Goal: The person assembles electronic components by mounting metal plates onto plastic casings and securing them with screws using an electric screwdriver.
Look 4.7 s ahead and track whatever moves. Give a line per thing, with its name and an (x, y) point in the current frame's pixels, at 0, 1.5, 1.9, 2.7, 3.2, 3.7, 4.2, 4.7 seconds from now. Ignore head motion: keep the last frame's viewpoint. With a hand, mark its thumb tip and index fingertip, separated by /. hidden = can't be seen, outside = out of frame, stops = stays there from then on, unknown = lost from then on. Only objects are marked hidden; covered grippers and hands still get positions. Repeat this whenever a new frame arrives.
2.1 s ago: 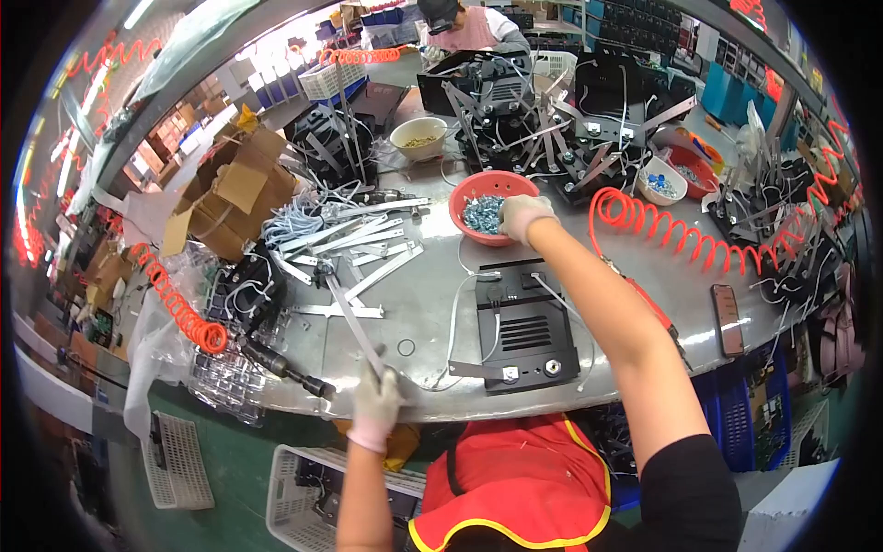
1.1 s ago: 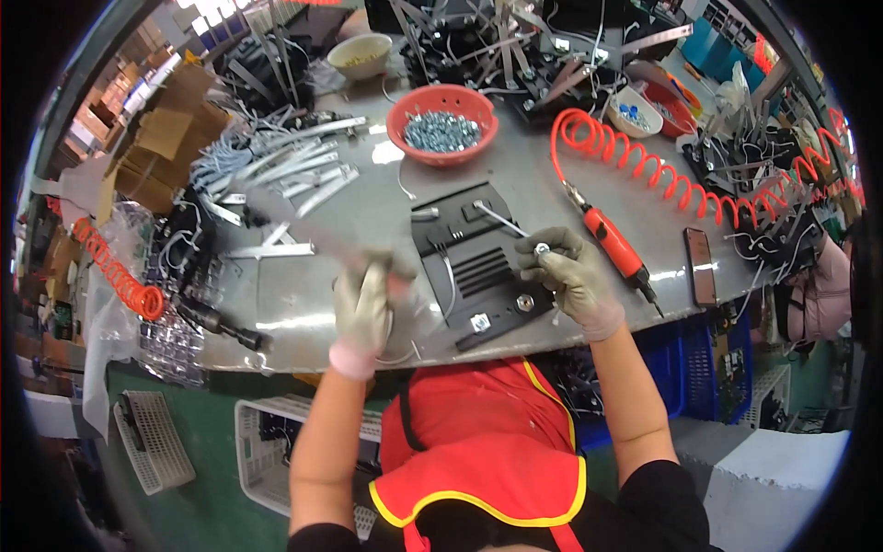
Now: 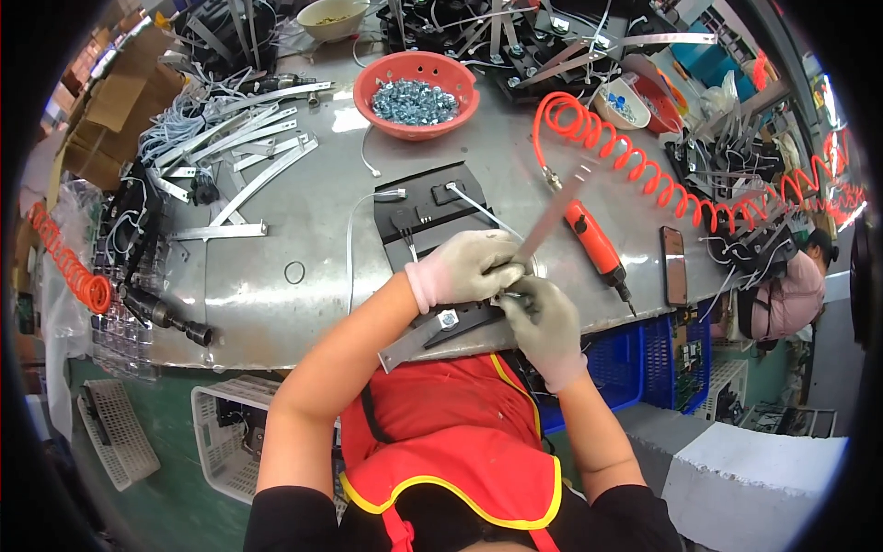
long metal bracket: (544, 229) (557, 212) (565, 224) stops

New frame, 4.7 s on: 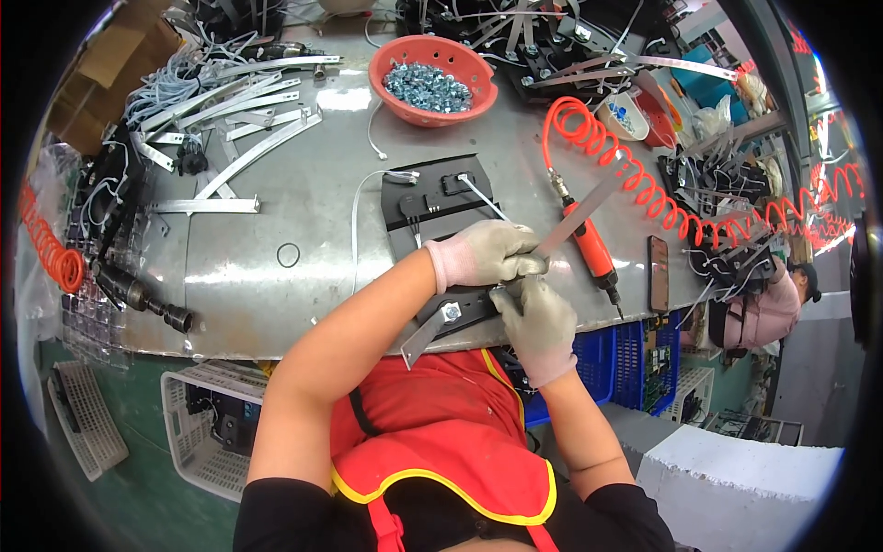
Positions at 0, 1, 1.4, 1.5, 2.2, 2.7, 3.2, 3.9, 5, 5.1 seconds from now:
black vented panel with white wires: (441, 239) (441, 239) (438, 234) (444, 232) (446, 234) (446, 234) (446, 234) (433, 252) (556, 412) (547, 413)
red powered screwdriver: (590, 244) (585, 238) (608, 248) (654, 272) (625, 303) (612, 282) (627, 299) (570, 247) (596, 254) (596, 254)
long metal bracket: (567, 225) (577, 240) (587, 264) (594, 265) (595, 269) (595, 264) (597, 267) (540, 269) (575, 418) (565, 418)
left hand: (535, 270)/(538, 260) (543, 273)/(537, 280) (545, 285)/(537, 300) (549, 285)/(540, 298) (553, 292)/(543, 296) (541, 286)/(549, 299) (543, 294)/(544, 298) (369, 296)/(376, 271) (477, 352)/(494, 346) (468, 348)/(485, 342)
right hand: (502, 296)/(514, 293) (582, 258)/(606, 234) (592, 267)/(597, 251) (642, 281)/(640, 255) (580, 295)/(627, 259) (561, 280)/(602, 233) (573, 293)/(622, 242) (556, 269)/(582, 240) (581, 421)/(574, 427) (571, 419)/(565, 426)

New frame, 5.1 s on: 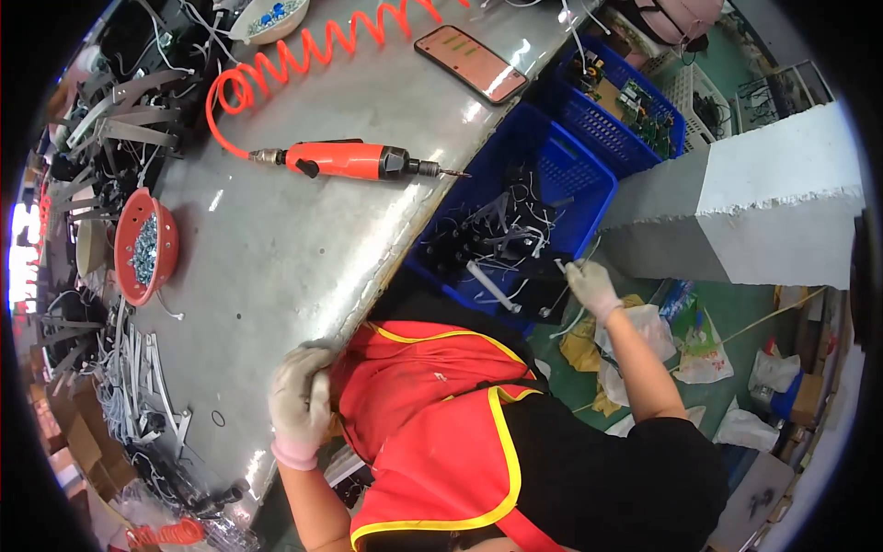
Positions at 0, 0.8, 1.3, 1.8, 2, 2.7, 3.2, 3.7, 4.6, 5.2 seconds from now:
black vented panel with white wires: (533, 287) (494, 269) (442, 283) hidden hidden hidden hidden hidden hidden hidden
black vented panel with white wires: (162, 486) (162, 486) (162, 486) (162, 486) (162, 486) (143, 493) (282, 397) (259, 314) (237, 350) (252, 334)
short metal bracket: hidden hidden hidden hidden hidden hidden hidden hidden (322, 449) (276, 403)
left hand: (325, 377)/(328, 361) (302, 358)/(307, 347) (313, 353)/(317, 342) (256, 448)/(250, 437) (198, 473)/(181, 477) (175, 537)/(174, 540) (189, 398)/(174, 393) (151, 392)/(149, 395) (304, 434)/(287, 431) (278, 397)/(275, 391)
right hand: (567, 265)/(572, 273) (497, 278)/(505, 283) (515, 127)/(525, 123) (480, 65)/(499, 41) (472, 53)/(495, 17) (294, 283)/(283, 232) (290, 327)/(289, 320) (311, 300)/(299, 269) (302, 409)/(298, 401) (288, 325)/(271, 325)

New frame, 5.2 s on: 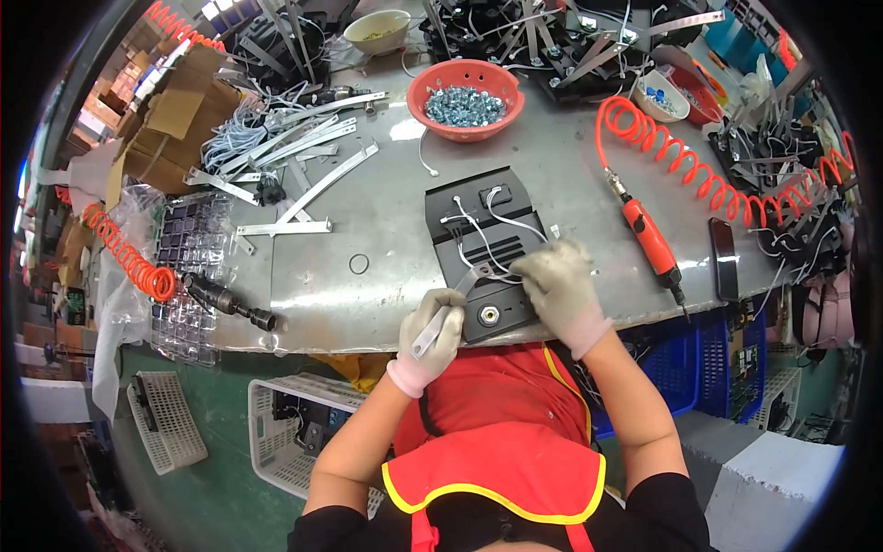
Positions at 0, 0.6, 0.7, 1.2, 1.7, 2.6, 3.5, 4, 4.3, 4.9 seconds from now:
red powered screwdriver: (651, 243) (651, 243) (651, 243) (651, 243) (651, 243) (651, 243) (650, 235) (647, 262) (590, 285) (539, 291)
short metal bracket: (446, 312) (437, 305) (439, 303) (445, 308) (440, 309) (452, 328) (454, 320) (454, 319) (457, 317) (464, 317)
left hand: (455, 311)/(458, 304) (447, 319)/(452, 322) (448, 319)/(452, 323) (462, 317)/(463, 310) (468, 326)/(462, 313) (485, 332)/(475, 319) (478, 325)/(474, 314) (477, 320)/(477, 310) (478, 323)/(479, 311) (482, 326)/(483, 307)
right hand: (527, 281)/(519, 268) (531, 278)/(519, 261) (526, 240)/(513, 221) (489, 112)/(484, 113) (506, 288)/(494, 273) (498, 322)/(499, 306) (634, 243)/(657, 210) (649, 268)/(630, 216) (571, 287)/(589, 224) (496, 309)/(509, 253)

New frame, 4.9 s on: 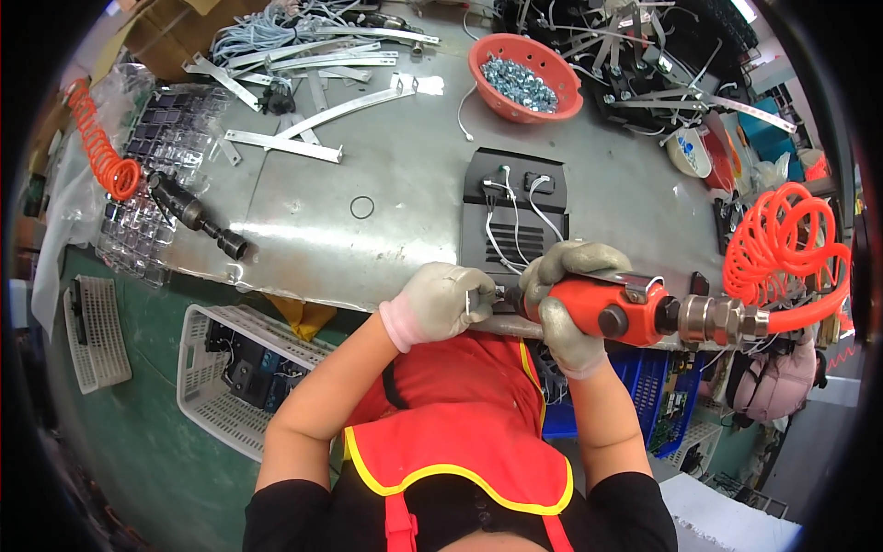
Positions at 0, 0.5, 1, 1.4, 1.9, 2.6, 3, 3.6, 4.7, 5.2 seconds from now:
red powered screwdriver: (602, 306) (583, 303) (654, 294) (637, 254) (638, 263) stops
short metal bracket: (473, 299) (485, 290) (473, 287) (489, 337) stops
long metal bracket: (283, 145) (283, 145) (283, 145) (278, 143) (500, 62) (382, 181) (430, 218) (434, 219) (584, 246) (619, 276)
left hand: (478, 310)/(488, 292) (489, 302)/(491, 285) (489, 296)/(491, 276) (350, 172)/(345, 144) (486, 230)/(506, 217) (414, 191)/(435, 189) (457, 230)/(474, 232) (463, 235)/(479, 233) (567, 279)/(568, 274) (578, 296)/(584, 283)
right hand: (535, 307)/(572, 257) (526, 299)/(545, 257) (611, 272)/(644, 235) (619, 260)/(640, 241) (606, 261)/(575, 213) (526, 111)/(522, 108) (518, 101)/(510, 89) (528, 84)/(525, 75) (572, 310)/(578, 293) (549, 309)/(551, 308)

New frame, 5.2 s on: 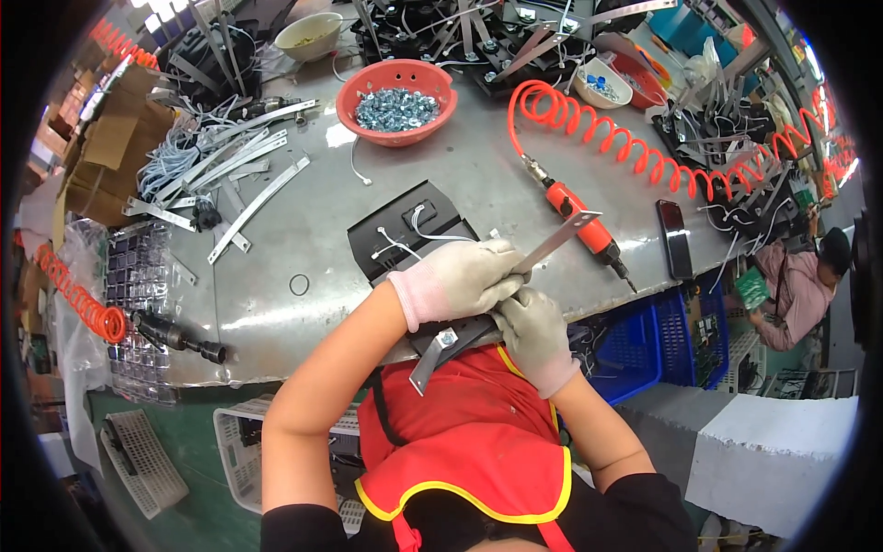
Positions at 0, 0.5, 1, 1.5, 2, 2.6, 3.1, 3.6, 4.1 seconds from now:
long metal bracket: (544, 251) (553, 255) (549, 250) (552, 249) (552, 246) (549, 240) (552, 245) (560, 255) (570, 256)
left hand: (514, 287)/(518, 271) (517, 288)/(520, 276) (515, 287)/(519, 276) (517, 287)/(520, 275) (518, 285)/(520, 276) (516, 280)/(520, 273) (518, 283)/(521, 277) (521, 287)/(526, 285) (519, 295)/(525, 305)
right hand: (498, 308)/(499, 306) (489, 313)/(505, 308) (494, 321)/(513, 314) (488, 312)/(507, 303) (493, 316)/(508, 309) (490, 316)/(505, 307) (491, 320)/(506, 312) (495, 318)/(510, 314) (572, 237)/(591, 195)

